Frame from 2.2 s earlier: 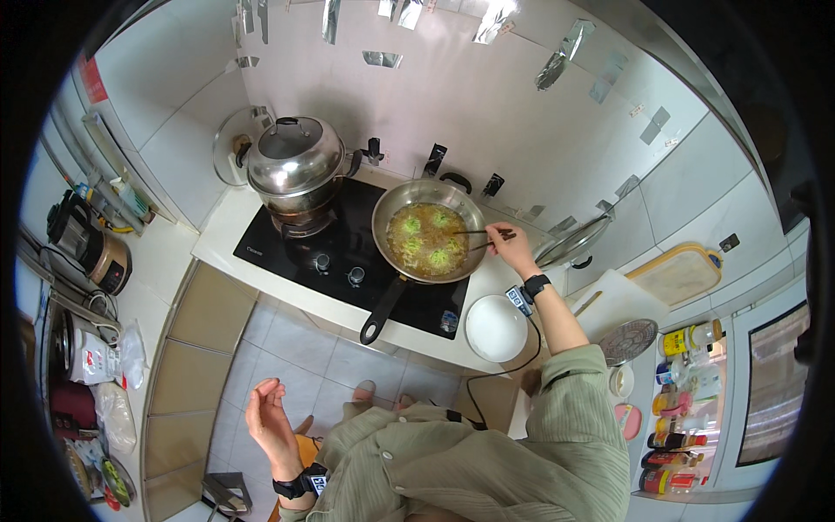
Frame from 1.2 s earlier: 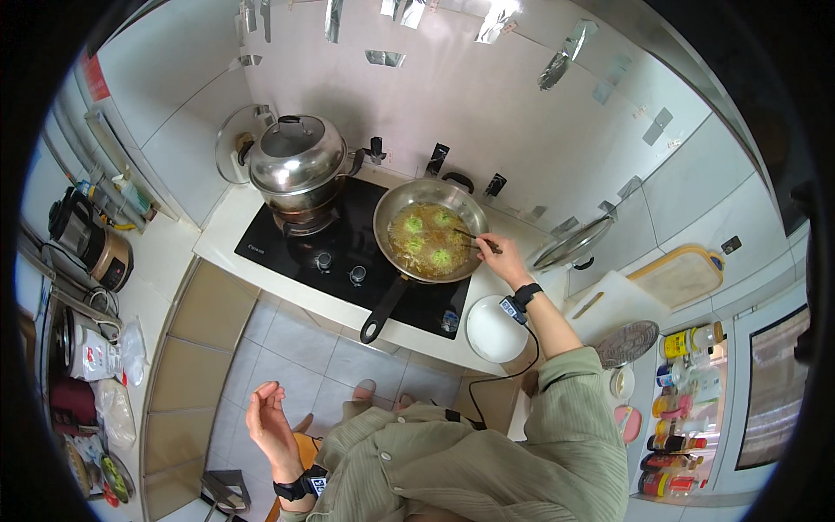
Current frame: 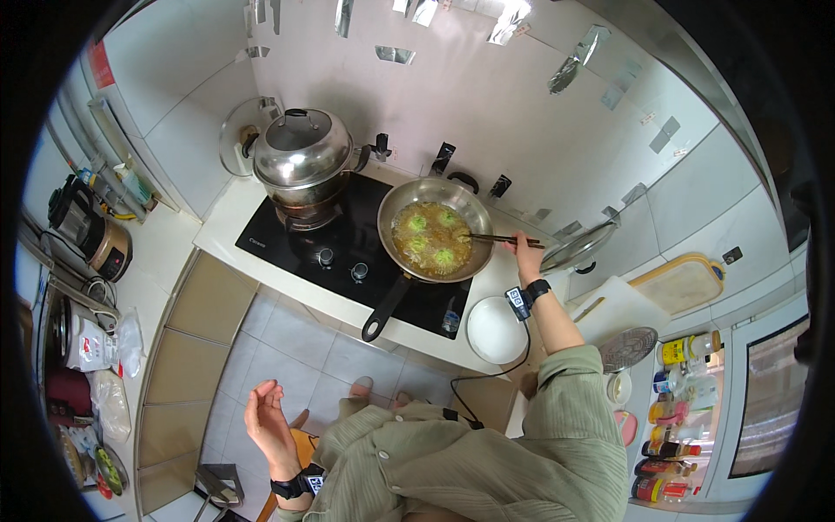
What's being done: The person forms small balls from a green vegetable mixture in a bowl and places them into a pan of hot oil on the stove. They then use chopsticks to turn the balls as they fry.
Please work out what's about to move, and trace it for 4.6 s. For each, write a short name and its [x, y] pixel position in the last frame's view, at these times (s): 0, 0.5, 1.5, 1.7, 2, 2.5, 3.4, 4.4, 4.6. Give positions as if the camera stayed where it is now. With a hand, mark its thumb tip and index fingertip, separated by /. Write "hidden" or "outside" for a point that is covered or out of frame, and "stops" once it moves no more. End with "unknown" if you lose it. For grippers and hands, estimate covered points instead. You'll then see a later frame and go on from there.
dark chopsticks: [500, 239] [498, 235] [469, 242] [485, 236] [469, 237] [462, 241] [471, 249] [505, 244] [471, 251]
right hand: [519, 231]/[513, 235] [510, 226]/[505, 231] [485, 231]/[478, 237] [503, 227]/[496, 231] [475, 228]/[473, 234] [468, 227]/[467, 237] [479, 244]/[476, 244] [521, 234]/[513, 240] [482, 239]/[477, 245]

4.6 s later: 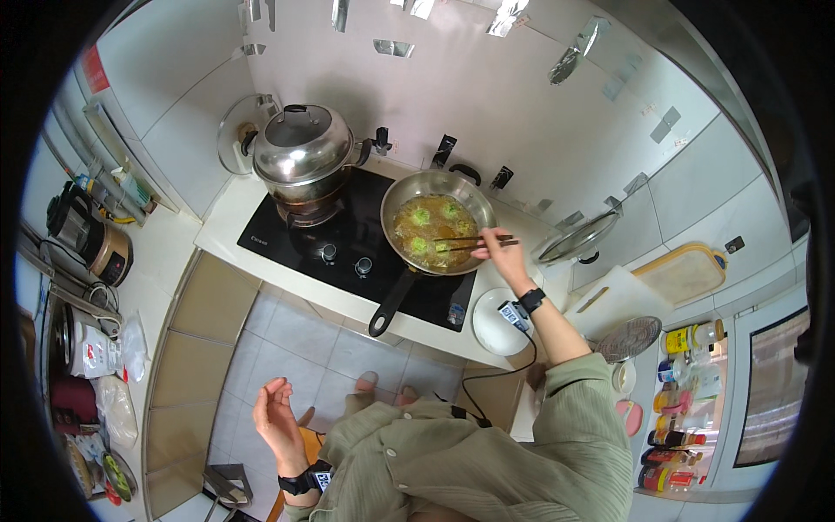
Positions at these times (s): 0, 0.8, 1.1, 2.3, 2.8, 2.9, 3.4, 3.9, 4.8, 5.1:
dark chopsticks: [475, 243] [483, 236] [492, 212] [496, 208] [477, 212] [482, 211] [488, 218] [472, 221] [445, 217] [430, 222]
left hand: [259, 391]/[278, 383] [258, 393]/[277, 384] [253, 398]/[270, 389] [255, 397]/[272, 387] [256, 398]/[274, 388] [255, 400]/[272, 390] [256, 398]/[274, 389] [259, 401]/[278, 392] [253, 404]/[271, 394] [250, 409]/[265, 400]
right hand: [486, 231]/[481, 236] [492, 221]/[489, 233] [504, 195]/[499, 208] [512, 202]/[505, 204] [489, 202]/[484, 208] [493, 199]/[488, 205] [500, 207]/[496, 212] [494, 201]/[482, 214] [444, 219]/[446, 215] [434, 231]/[435, 227]

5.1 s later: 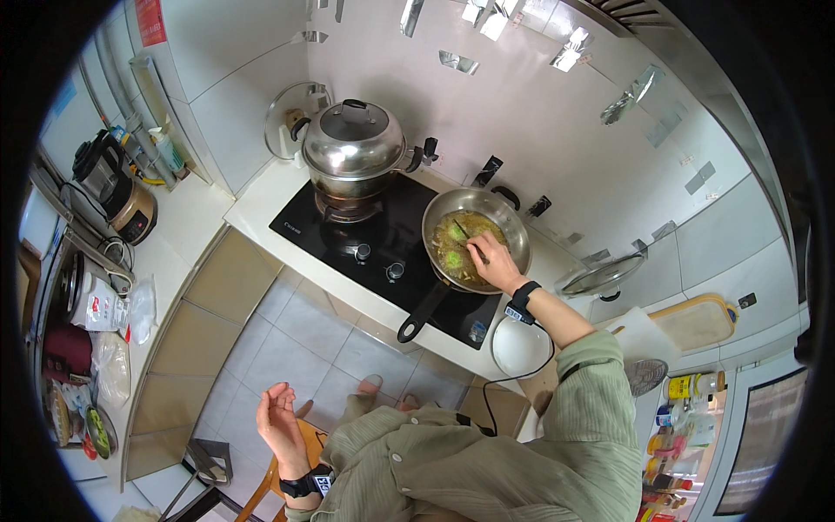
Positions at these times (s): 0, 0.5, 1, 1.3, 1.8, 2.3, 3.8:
dark chopsticks: [470, 239] [483, 227] [498, 219] [486, 221] [496, 226] [486, 225] [491, 231]
green vegetable ball: [458, 231] [463, 221] [472, 221] [462, 226] [462, 235] stops
right hand: [472, 248]/[473, 245] [489, 229]/[489, 226] [503, 216]/[504, 217] [491, 218]/[493, 219] [507, 217]/[504, 224] [494, 213]/[491, 222] [500, 224]/[500, 229]

